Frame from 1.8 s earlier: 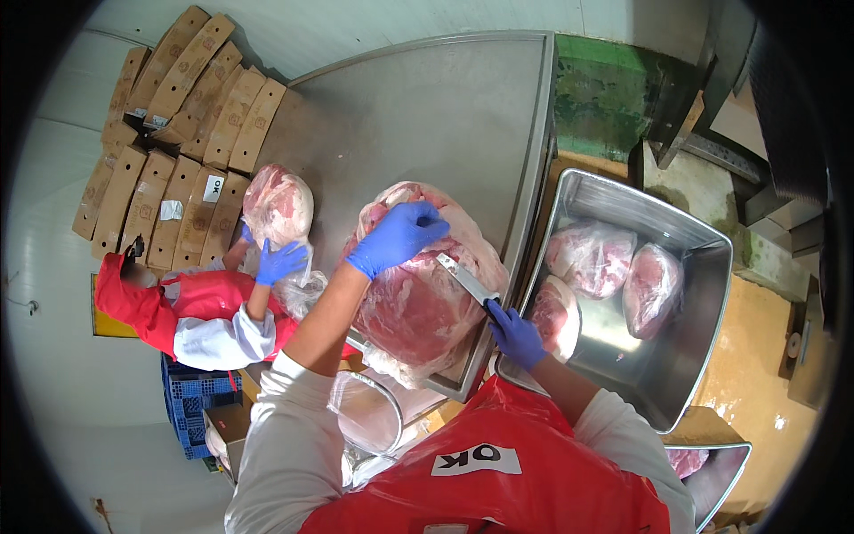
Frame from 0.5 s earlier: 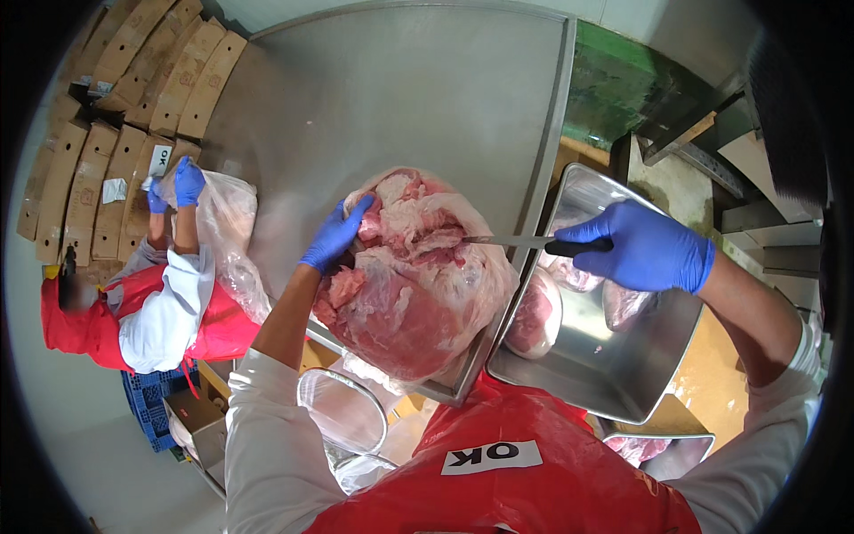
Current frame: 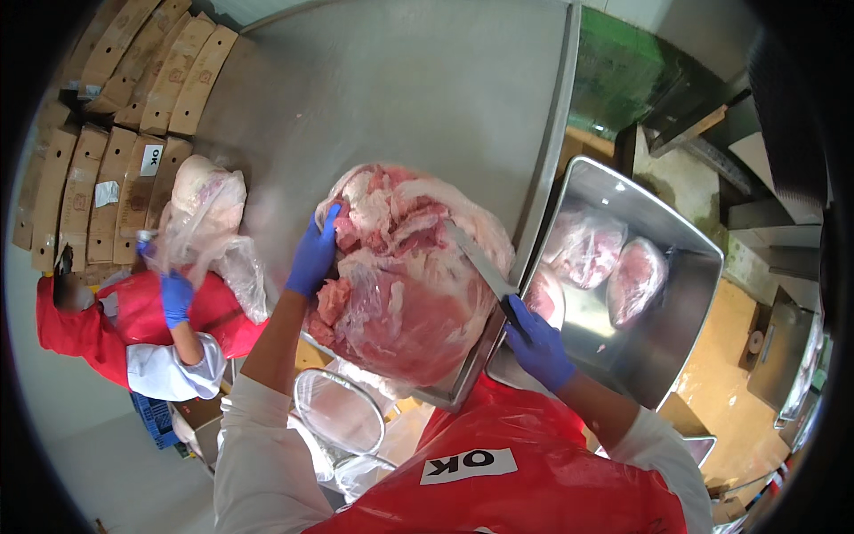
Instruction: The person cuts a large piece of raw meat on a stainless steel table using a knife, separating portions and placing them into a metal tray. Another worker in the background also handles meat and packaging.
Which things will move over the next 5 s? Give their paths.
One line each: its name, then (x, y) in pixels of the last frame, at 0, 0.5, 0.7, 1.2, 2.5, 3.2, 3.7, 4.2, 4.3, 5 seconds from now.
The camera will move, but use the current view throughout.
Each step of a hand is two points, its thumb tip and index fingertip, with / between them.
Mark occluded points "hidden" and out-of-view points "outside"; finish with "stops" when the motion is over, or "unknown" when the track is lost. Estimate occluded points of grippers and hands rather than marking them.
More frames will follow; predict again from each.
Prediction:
black-handled knife: (494, 280) (526, 293) (539, 288) (520, 245) (495, 263) (478, 264) (500, 178) (466, 169) stops
large piece of raw meat: (407, 274) (404, 270) (406, 269) (412, 273) (406, 274) (410, 287) (406, 283) (403, 288) stops
clear plastic meat wrap: (407, 334) (407, 334) (407, 334) (407, 334) (407, 334) (407, 334) (407, 334) (447, 301) (448, 302) (453, 312)
left hand: (334, 214)/(331, 207) (341, 206)/(331, 194) (346, 200)/(336, 188) (359, 197)/(348, 193) (359, 214)/(331, 181) (405, 283)/(372, 248) (450, 236)/(431, 204) (440, 249)/(437, 231) (439, 253)/(440, 235) (446, 265)/(451, 255)
right hand: (507, 332)/(513, 298) (556, 341)/(555, 310) (571, 332)/(565, 299) (559, 274)/(546, 252) (518, 306)/(516, 274) (491, 318)/(492, 293) (509, 219)/(517, 191) (458, 211)/(461, 204) (460, 213)/(460, 208) (478, 186)/(472, 195)

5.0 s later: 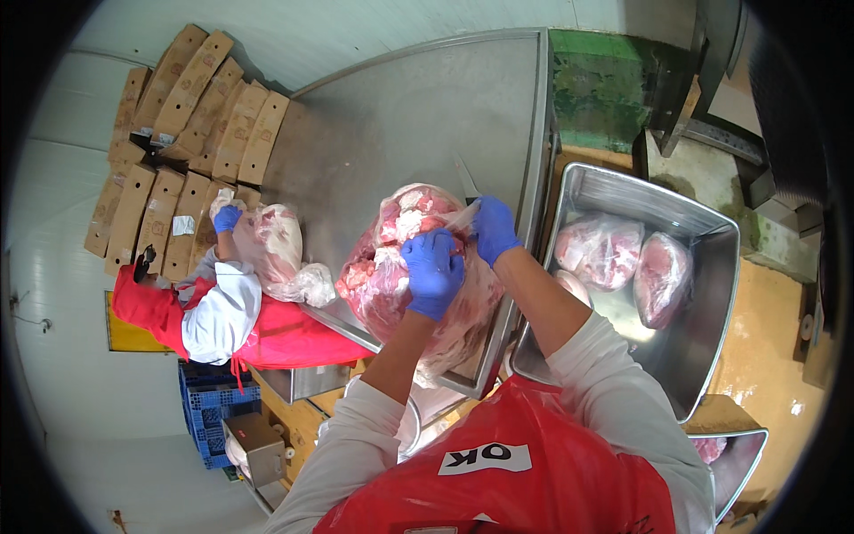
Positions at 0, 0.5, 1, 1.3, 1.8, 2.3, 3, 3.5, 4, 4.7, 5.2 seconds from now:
clear plastic meat wrap: (468, 300) (467, 303) (475, 299) (476, 295) (482, 296) (478, 303) (479, 307) (473, 317) (483, 315) (460, 320) (456, 324)
left hand: (453, 255)/(454, 246) (450, 270)/(451, 265) (453, 279)/(455, 274) (455, 277)/(457, 269) (459, 285)/(459, 280) (454, 297)/(455, 291) (455, 298)/(451, 288) (457, 290)/(440, 267) (448, 288)/(439, 272) (398, 303)/(367, 285) (386, 289)/(358, 274)
right hand: (479, 197)/(474, 204) (486, 200)/(481, 205) (472, 202)/(475, 208) (479, 200)/(480, 205) (494, 204)/(493, 207) (493, 230)/(493, 235) (505, 238)/(503, 239) (477, 273)/(478, 259) (472, 252)/(472, 262) (481, 296)/(478, 288) (469, 316)/(464, 305)

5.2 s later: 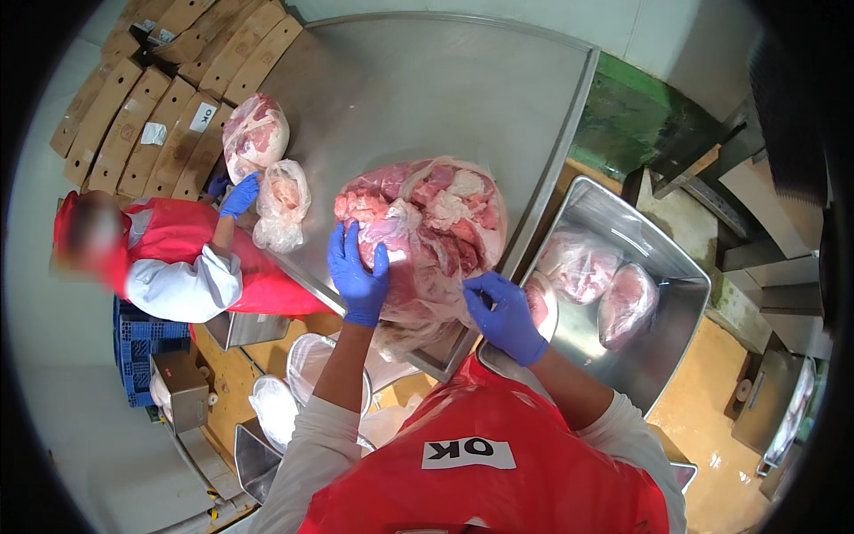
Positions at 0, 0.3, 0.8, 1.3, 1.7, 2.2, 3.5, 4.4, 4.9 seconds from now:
clear plastic meat wrap: (434, 300) (446, 291) (409, 295) stops
left hand: (379, 248)/(353, 224) (376, 242)/(351, 219) (363, 249)/(338, 229) (461, 306)/(456, 280) (499, 344)/(503, 336) (493, 397)/(493, 385) (531, 495)/(537, 483) (545, 513)/(542, 506) (619, 531)/(620, 525)
right hand: (470, 297)/(467, 284) (548, 291)/(548, 282) (587, 392)/(585, 391) (596, 442)/(594, 442) (531, 493)/(528, 493) (548, 502)/(544, 502) outside outside outside

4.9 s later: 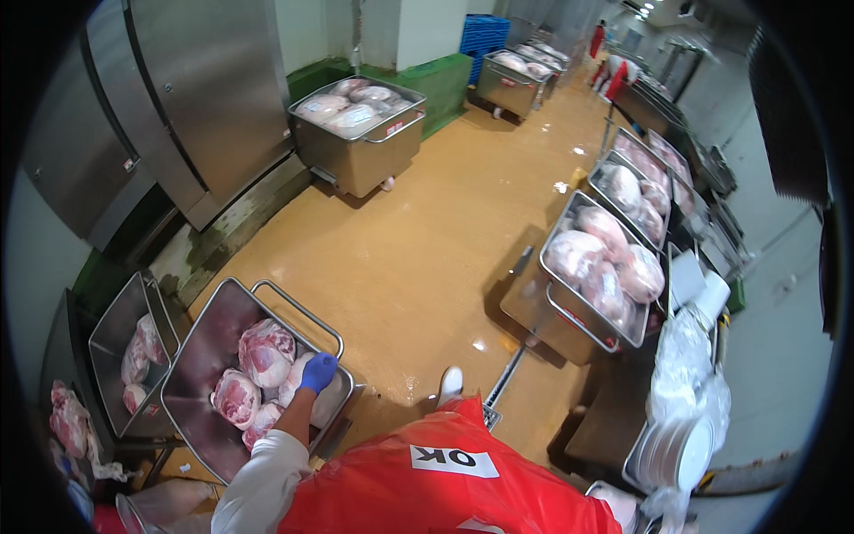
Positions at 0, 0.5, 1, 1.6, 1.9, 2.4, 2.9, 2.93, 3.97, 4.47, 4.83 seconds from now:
left hand: (333, 364)/(329, 363) (328, 361)/(326, 371) (327, 281)/(326, 292) (331, 151)/(325, 157) (356, 130)/(342, 124) (360, 132)/(340, 129) (363, 133)/(341, 132) (363, 133)/(341, 132) (366, 183)/(354, 202) (435, 195)/(441, 218) (436, 197)/(443, 221)
right hand: (526, 466)/(525, 471) (533, 294)/(532, 299) (469, 214)/(474, 219) (408, 126)/(408, 129) (394, 120)/(395, 123) (354, 79)/(353, 83) (346, 49)/(348, 46) (345, 50)/(348, 47) unknown

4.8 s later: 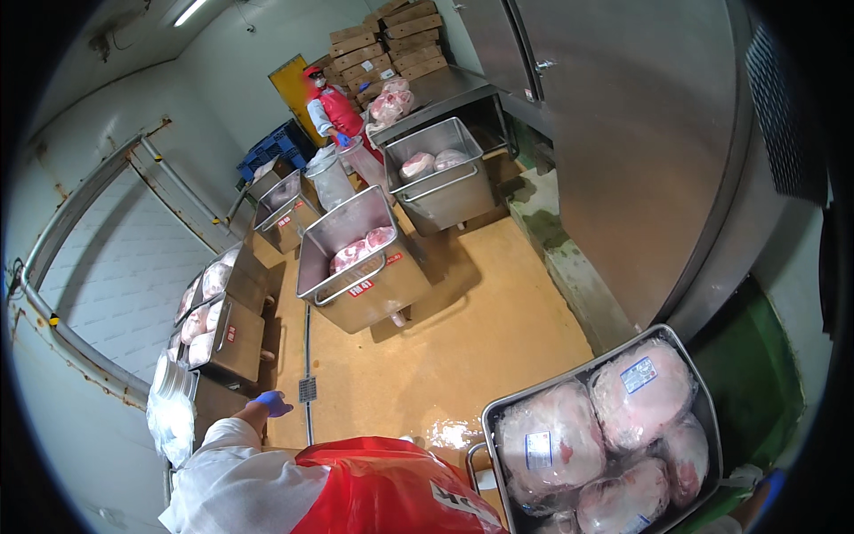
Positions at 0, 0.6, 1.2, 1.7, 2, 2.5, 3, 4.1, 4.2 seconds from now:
left hand: (295, 406)/(284, 393) (304, 390)/(294, 378) (308, 385)/(298, 378) (305, 399)/(295, 393) (305, 396)/(296, 394) (305, 405)/(301, 408) (335, 402)/(333, 406) (290, 431)/(295, 437) (289, 431)/(293, 437)

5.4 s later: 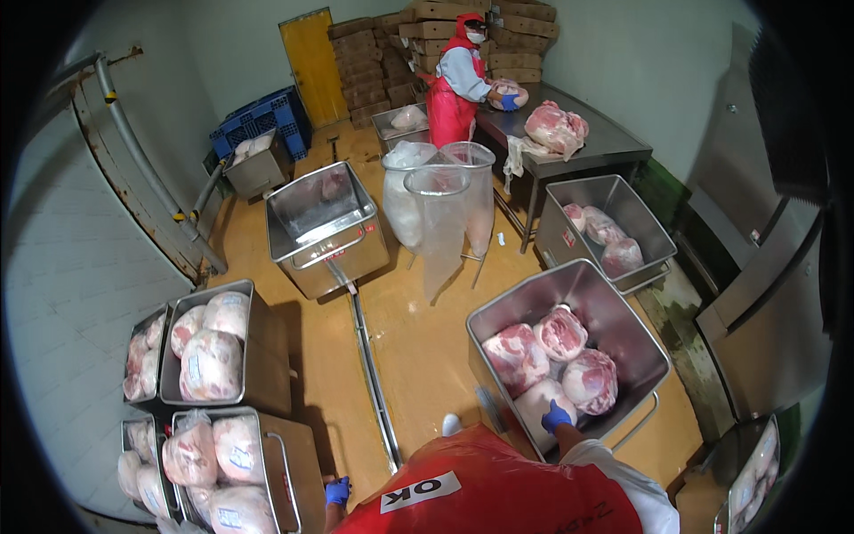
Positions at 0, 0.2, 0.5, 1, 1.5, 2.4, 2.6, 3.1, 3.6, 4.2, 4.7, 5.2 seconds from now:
clear plastic meat wrap: (520, 154) (520, 154) (520, 154) (520, 154) (520, 154) (520, 154) (520, 154) (550, 158) (538, 172) (543, 159) stops
left hand: (346, 475)/(348, 480) (347, 457)/(343, 461) (339, 424)/(335, 431) (336, 303)/(335, 312) (406, 234)/(402, 236) (521, 146)/(521, 143) (537, 140)/(539, 132) (543, 155)/(549, 147) (528, 163)/(526, 164) (546, 142)/(544, 145) (561, 138)/(562, 142) (554, 137)/(554, 142)
right hand: (541, 416)/(552, 397) (526, 394)/(536, 381) (507, 343)/(514, 336) (522, 368)/(530, 363) (543, 307)/(548, 312) (574, 183)/(578, 182) (565, 153)/(571, 144) (557, 161)/(556, 160) (550, 164)/(551, 166) (556, 152)/(558, 152) (562, 148)/(562, 152) (582, 155)/(579, 158)

